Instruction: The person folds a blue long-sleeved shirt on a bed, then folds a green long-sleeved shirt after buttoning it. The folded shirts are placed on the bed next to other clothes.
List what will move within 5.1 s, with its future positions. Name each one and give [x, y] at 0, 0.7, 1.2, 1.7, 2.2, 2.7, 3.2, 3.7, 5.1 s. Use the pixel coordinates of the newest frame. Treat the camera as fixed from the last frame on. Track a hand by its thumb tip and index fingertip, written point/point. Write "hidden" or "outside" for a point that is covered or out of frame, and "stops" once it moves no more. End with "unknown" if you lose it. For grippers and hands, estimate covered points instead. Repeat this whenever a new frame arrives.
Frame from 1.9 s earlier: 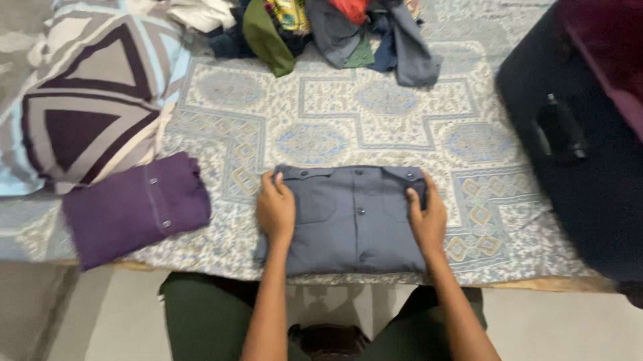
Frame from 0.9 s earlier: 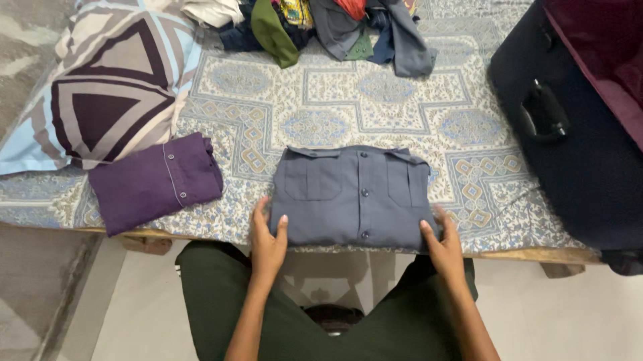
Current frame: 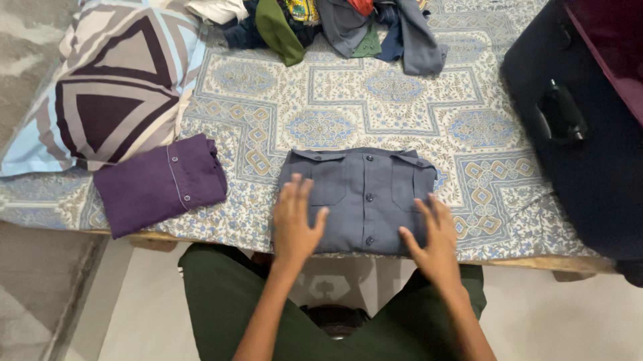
blue-grey button-up shirt: [357, 202] [369, 204] [343, 189] [317, 214] [261, 181] [157, 170] [145, 173] [142, 169] [143, 165]
left hand: [326, 210]/[304, 179] [322, 213]/[318, 207] [334, 220]/[316, 199] [305, 232]/[292, 214] [251, 240]/[236, 207] [125, 237]/[115, 238] [134, 148]/[108, 125] [133, 158]/[107, 134] [298, 159]/[286, 139]
right hand: [401, 230]/[420, 200] [420, 231]/[419, 222] [359, 237]/[370, 203] [321, 278]/[319, 251] [306, 209]/[332, 165] [196, 149]/[204, 121] [144, 149]/[140, 119] [149, 163]/[142, 134] [319, 172]/[325, 150]

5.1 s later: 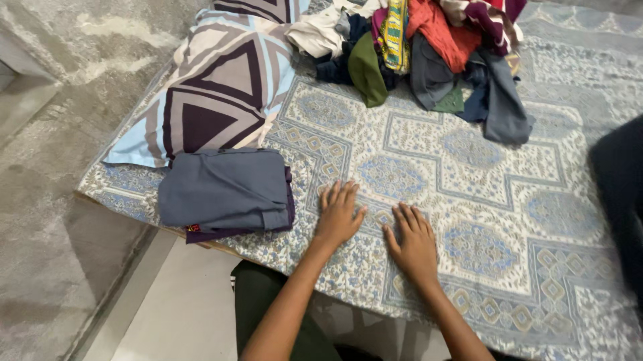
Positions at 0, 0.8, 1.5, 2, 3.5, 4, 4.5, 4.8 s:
green long-sleeved shirt: [367, 69] [367, 69] [362, 65] [386, 101] [416, 208] [463, 227] [465, 218] [448, 213]
left hand: [365, 207]/[356, 184] [372, 189]/[359, 170] [370, 189]/[358, 171] [376, 192]/[361, 172] outside [411, 211]/[392, 176] [405, 203]/[389, 176] [395, 191]/[368, 165]
right hand: [386, 228]/[397, 206] [385, 222]/[390, 209] [367, 99]/[381, 87] [395, 148]/[394, 144] [456, 306]/[443, 289] [562, 343]/[553, 329] [553, 310]/[556, 296] [540, 310]/[544, 296]

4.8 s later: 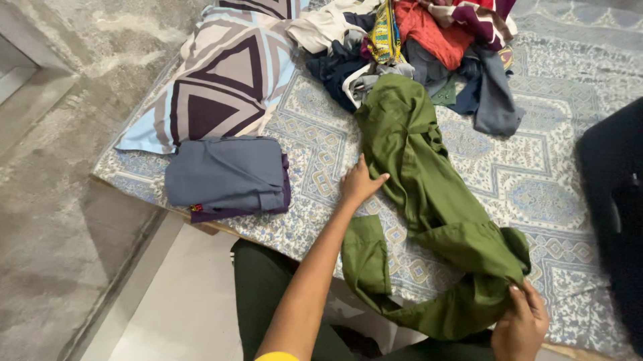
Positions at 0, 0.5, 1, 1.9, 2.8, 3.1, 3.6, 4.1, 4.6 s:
green long-sleeved shirt: [434, 201] [438, 185] [436, 194] [432, 230] [387, 219] [389, 218] [389, 219] [402, 256] [396, 255]
left hand: [386, 180]/[362, 156] [369, 181]/[359, 176] [301, 214]/[300, 205] [341, 225]/[335, 220] [347, 246]/[341, 228] [365, 216]/[355, 205] [313, 244]/[313, 243] [391, 329]/[387, 324] [393, 182]/[385, 171]
right hand: [515, 290]/[520, 277] [535, 276]/[542, 268] [571, 266]/[574, 255] [568, 269]/[571, 255] [474, 218]/[481, 212] [461, 237]/[462, 226] [481, 224]/[480, 212] [504, 277]/[507, 265] [494, 298]/[492, 283]

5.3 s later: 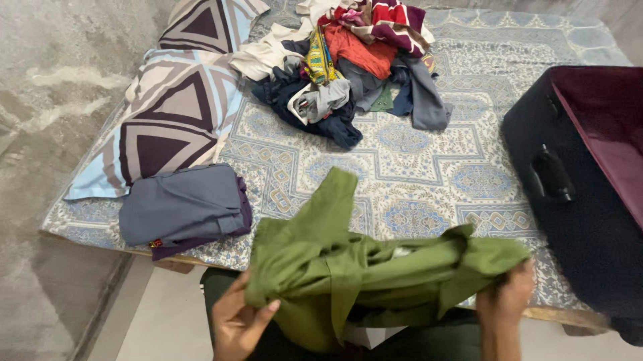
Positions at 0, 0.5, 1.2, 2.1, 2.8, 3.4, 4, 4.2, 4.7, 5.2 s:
green long-sleeved shirt: [362, 266] [355, 149] [350, 173] [349, 201] [345, 203] [345, 201] [344, 195] [343, 195] [343, 201] [345, 204]
left hand: [275, 306]/[270, 283] [269, 55]/[262, 51] [286, 246]/[277, 232] [297, 300]/[282, 274] [300, 317]/[299, 311] [345, 248]/[342, 239] [343, 231]/[341, 228] [349, 230]/[346, 223] [351, 234]/[348, 228] [353, 232]/[350, 228]
right hand: [524, 258]/[508, 245] [504, 60]/[523, 38] [416, 255]/[416, 247] [438, 312]/[445, 301] [395, 318]/[392, 302] [354, 248]/[364, 241] [364, 234]/[366, 230] [365, 236]/[365, 231] [367, 234]/[368, 229] [363, 236]/[364, 232]

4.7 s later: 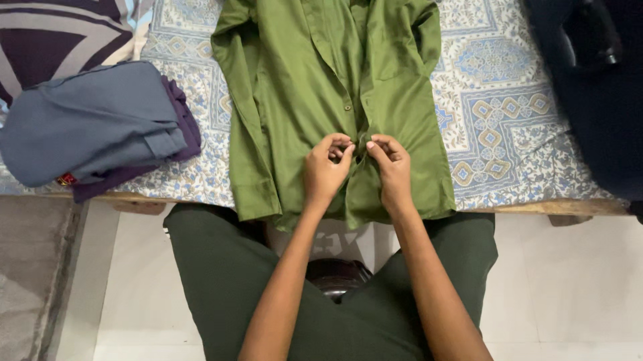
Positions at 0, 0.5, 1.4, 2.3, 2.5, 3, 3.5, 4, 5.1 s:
left hand: [352, 147]/[346, 140] [353, 145]/[349, 140] [352, 142]/[348, 139] [350, 144]/[345, 134] [351, 144]/[344, 133] [353, 146]/[344, 134] [353, 148]/[335, 144] [351, 146]/[349, 135] [334, 142]/[329, 136]
right hand: [371, 146]/[372, 139] [366, 149]/[367, 144] [370, 148]/[366, 143] [360, 152]/[361, 144] [358, 151]/[361, 146] [358, 151]/[362, 149] [364, 148]/[365, 148] [370, 146]/[371, 145] [344, 129]/[350, 117]

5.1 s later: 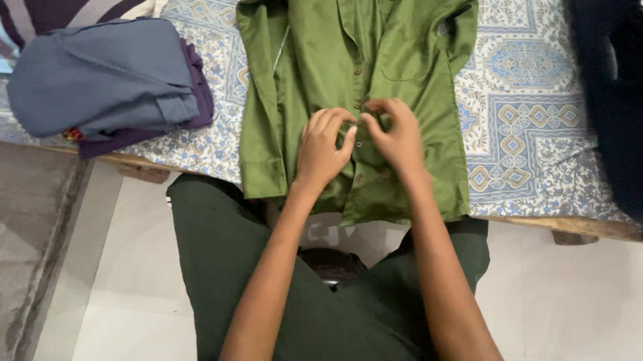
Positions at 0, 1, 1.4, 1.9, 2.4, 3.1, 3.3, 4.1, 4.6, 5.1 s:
green long-sleeved shirt: [354, 100] [359, 87] stops
left hand: [353, 129]/[349, 122] [354, 101]/[353, 93] [355, 107]/[355, 95] [358, 100]/[356, 95] [356, 99]/[353, 93] [358, 100]/[356, 95] stops
right hand: [365, 116]/[373, 104] [358, 107]/[372, 101] [370, 97]/[376, 91] [373, 103]/[377, 96] [370, 104]/[372, 95] [371, 103]/[375, 99] [373, 103]/[377, 99] [378, 109]/[383, 100] [379, 108]/[380, 103] [377, 110]/[379, 104]

